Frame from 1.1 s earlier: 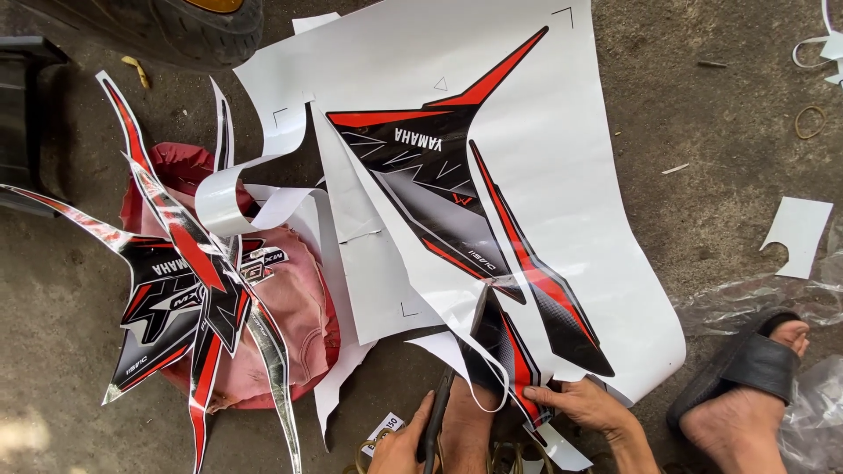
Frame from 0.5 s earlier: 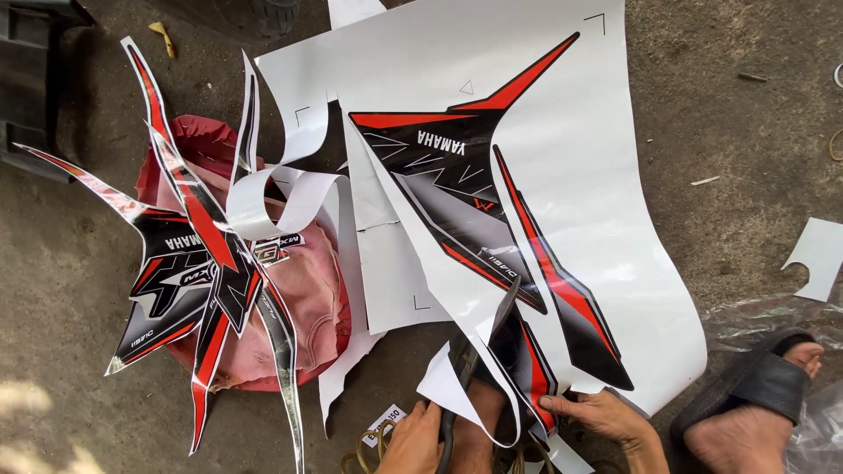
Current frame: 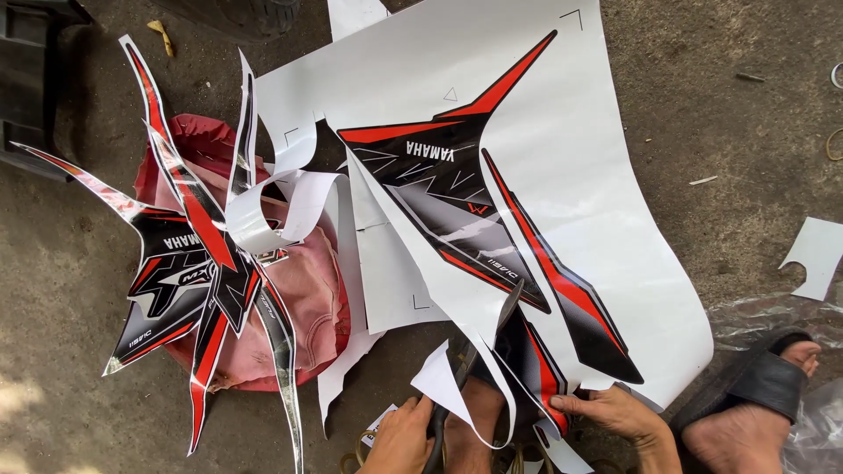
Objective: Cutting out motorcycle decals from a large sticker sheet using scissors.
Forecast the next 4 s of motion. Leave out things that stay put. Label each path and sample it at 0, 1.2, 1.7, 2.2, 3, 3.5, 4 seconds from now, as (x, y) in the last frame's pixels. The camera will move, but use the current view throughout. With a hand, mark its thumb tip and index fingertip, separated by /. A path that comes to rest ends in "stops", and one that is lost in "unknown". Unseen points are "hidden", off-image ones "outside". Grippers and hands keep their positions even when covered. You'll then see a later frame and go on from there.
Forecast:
large white sticker sheet with red and black decals: (494, 221) (486, 198) (484, 193) (486, 196) stops
large black-handled metal scissors: (465, 367) hidden hidden (407, 366) (443, 294) stops
right hand: (551, 401)/(539, 393) (537, 367)/(529, 355) (547, 367)/(532, 355) (551, 370)/(537, 357) (574, 377)/(569, 389) (578, 381)/(573, 375) (579, 378)/(572, 373)

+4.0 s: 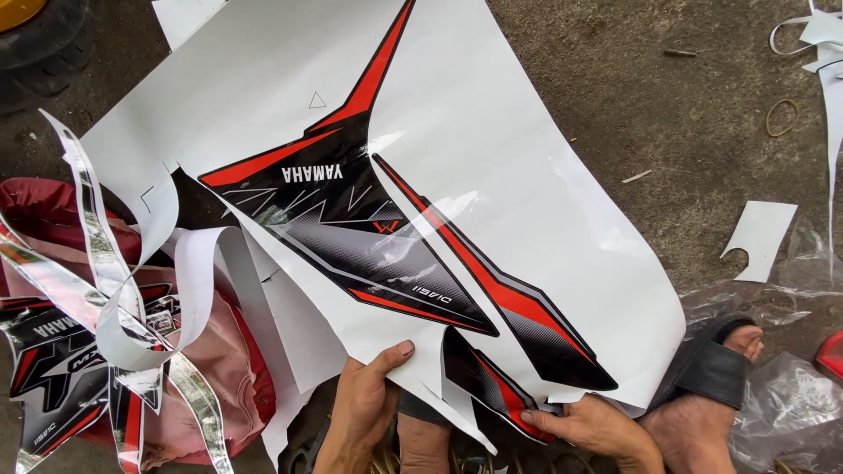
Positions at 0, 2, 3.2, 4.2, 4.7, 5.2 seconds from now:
large white sticker sheet with red and black decals: (408, 230) (464, 130) (460, 225) (443, 226) stops
large black-handled metal scissors: (310, 441) (345, 401) (378, 462) stops
left hand: (408, 344)/(401, 322) outside/(313, 445) outside outside unknown
right hand: (524, 416)/(519, 405) (416, 432)/(402, 414) outside/(414, 423) outside/(395, 416) outside/(377, 420) (385, 442)/(387, 401)

